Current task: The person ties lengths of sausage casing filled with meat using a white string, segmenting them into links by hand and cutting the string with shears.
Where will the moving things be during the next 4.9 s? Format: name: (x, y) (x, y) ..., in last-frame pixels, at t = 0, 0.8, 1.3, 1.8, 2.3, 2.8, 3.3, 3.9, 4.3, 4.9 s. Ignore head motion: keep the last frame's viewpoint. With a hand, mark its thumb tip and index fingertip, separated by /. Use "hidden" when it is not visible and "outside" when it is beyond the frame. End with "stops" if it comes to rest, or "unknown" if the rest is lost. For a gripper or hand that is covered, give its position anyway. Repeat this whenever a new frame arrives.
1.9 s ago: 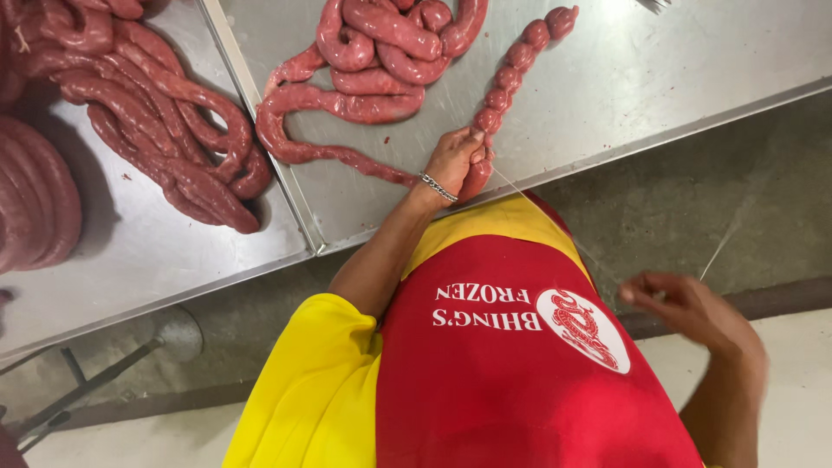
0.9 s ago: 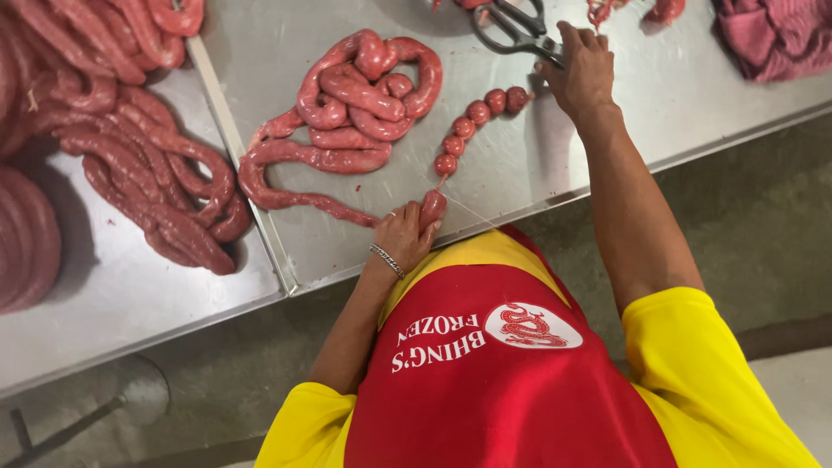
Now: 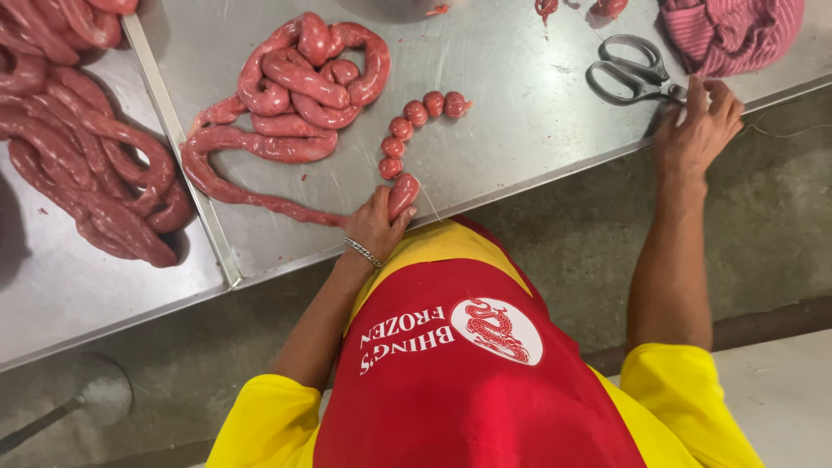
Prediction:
long sausage with tied links: (402, 198) (332, 217) (334, 213) (334, 217) (333, 222) (332, 216) (331, 192) (324, 196) (321, 198) (328, 192)
white string: (432, 205) (432, 205) (432, 205) (432, 205) (432, 205) (432, 205) (432, 205) (505, 213) (559, 160) (366, 225)
metal shears: (657, 87) (604, 72) stops
short chain of sausage links: (606, 8) (606, 8) outside (467, 8) outside (328, 26) stops
left hand: (413, 212)/(392, 197) (320, 244)/(304, 249) (318, 230)/(305, 233) (319, 235)/(306, 237) (317, 239)/(302, 242) (314, 237)/(300, 240) (341, 208)/(319, 181) (323, 182)/(343, 194) (322, 187)/(339, 202) (331, 192)/(338, 210)
right hand: (677, 120)/(682, 93) (418, 98)/(405, 74) outside (477, 23)/outside (385, 30)/outside (387, 189)/(388, 168) (361, 190)/(365, 142) (594, 220)/(597, 209) (468, 175)/(485, 115) (374, 238)/(377, 181)

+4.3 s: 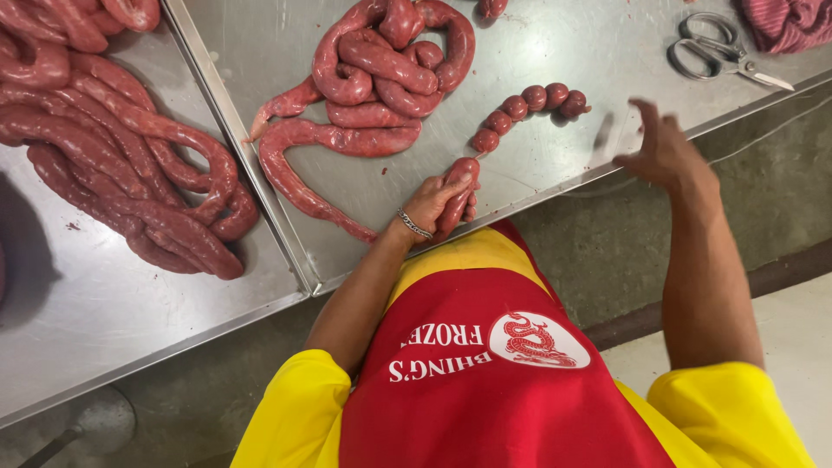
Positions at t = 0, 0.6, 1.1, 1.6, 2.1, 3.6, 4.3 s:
long sausage with tied links: (458, 189) (463, 182) (460, 179) (438, 187) (443, 189) (429, 223) (433, 200)
white string: (734, 152) (535, 219) (484, 209) (500, 200) (556, 251) (562, 269) (577, 251)
left hand: (465, 177)/(474, 193) (471, 182)/(471, 201) (475, 185)/(464, 193) (417, 154)/(464, 183) (451, 180)/(456, 209) (421, 187)/(444, 195) (450, 197)/(450, 200)
right hand: (613, 164)/(634, 101) (535, 232)/(553, 173) (484, 245)/(434, 222) (533, 233)/(521, 203) (647, 284)/(649, 267) (602, 285)/(607, 297) (633, 255)/(630, 265)

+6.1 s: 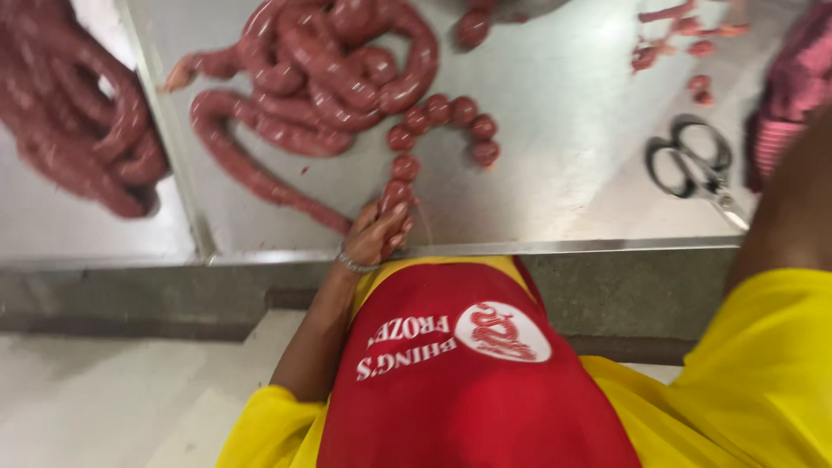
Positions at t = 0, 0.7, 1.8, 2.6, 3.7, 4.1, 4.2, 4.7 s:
long sausage with tied links: (395, 203) (383, 198) (391, 194) (393, 201) (351, 236) (357, 230) (364, 225) (359, 233)
small pricking needle: hidden (377, 163) outside (457, 202) hidden hidden hidden hidden
left hand: (400, 206)/(409, 204) (389, 198)/(406, 211) (399, 199)/(408, 203) (401, 222)/(382, 189) (266, 270)/(260, 272) (252, 285)/(235, 285) (251, 288)/(234, 285) (276, 262)/(259, 228)
right hand: (743, 2)/outside (388, 167)/(386, 164) outside (466, 203)/(462, 194) (268, 272)/(223, 225) (307, 225)/(306, 211) (316, 225)/(316, 213) (417, 194)/(424, 197)

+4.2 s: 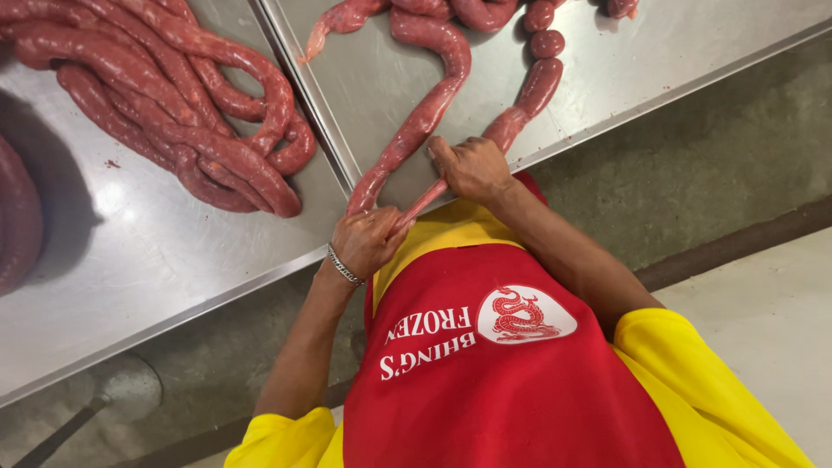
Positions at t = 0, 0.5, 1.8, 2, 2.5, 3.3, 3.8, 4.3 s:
long sausage with tied links: (504, 130) (492, 147) (412, 189) (426, 171) (419, 170) (345, 192) (358, 169) (447, 157)
left hand: (411, 227)/(392, 231) (420, 201)/(398, 169) (305, 147)/(332, 184) (257, 153)/(290, 187) (244, 163)/(282, 194) (174, 160)/(216, 192) (149, 125)/(188, 164) (402, 150)/(325, 116)
right hand: (442, 157)/(441, 143) (532, 95)/(542, 94) (354, 166)/(342, 132) (345, 245)/(335, 191) (333, 208)/(342, 193) (379, 172)/(393, 167) (418, 151)/(433, 147) (500, 69)/(490, 32)

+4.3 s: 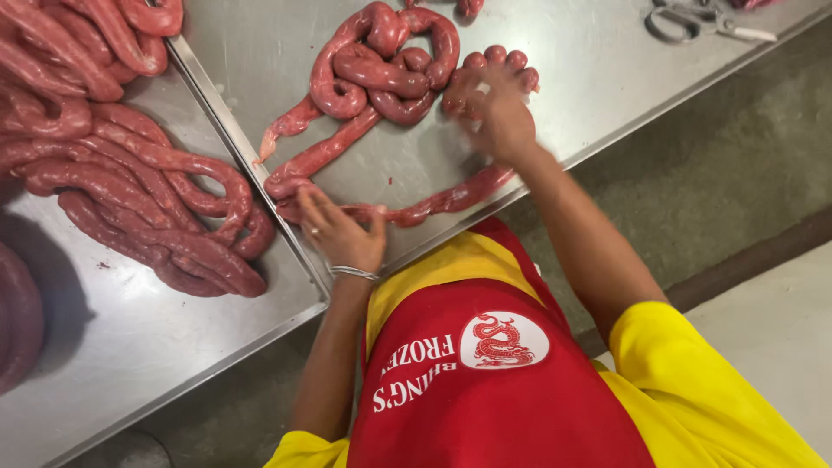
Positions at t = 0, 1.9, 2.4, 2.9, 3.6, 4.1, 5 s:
long sausage with tied links: (422, 211) (470, 171) (479, 152) (481, 135) (478, 144) (478, 138) (481, 134)
small pricking needle: hidden hidden hidden hidden (509, 99) (504, 91) (491, 124)
left hand: (382, 208)/(310, 187) (439, 200)/(421, 191) (445, 190)/(426, 180) (480, 169)/(451, 141) (481, 161)/(455, 164) (470, 163)/(455, 160) (467, 167)/(457, 164)
right hand: (460, 131)/(445, 103) outside unknown

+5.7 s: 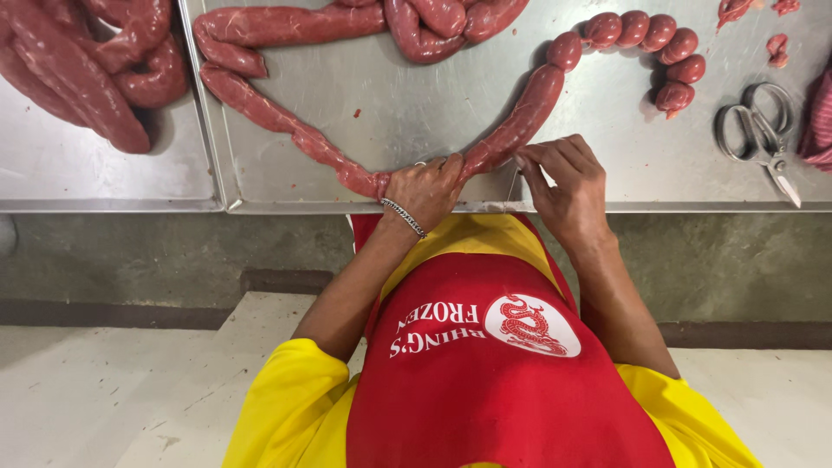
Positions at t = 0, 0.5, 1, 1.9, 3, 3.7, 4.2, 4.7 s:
long sausage with tied links: (497, 148) (491, 153) (508, 153) (476, 156) (525, 124) (465, 171) (471, 161) (476, 147)
white string: (511, 189) (511, 189) (511, 189) (740, 250) (623, 231) (599, 203) (678, 275) (576, 275)
left hand: (464, 176)/(452, 167) (470, 177)/(458, 155) (494, 175)/(477, 141) (526, 99)/(516, 127) (552, 133)/(528, 121) (514, 116)/(512, 135) (515, 108)/(507, 132) (495, 92)/(512, 132)
right hand: (518, 160)/(519, 153) outside outside (812, 318)/(785, 306) (647, 221)/(699, 192) (521, 116)/(507, 89) (616, 295)/(608, 287) (587, 292)/(581, 296)

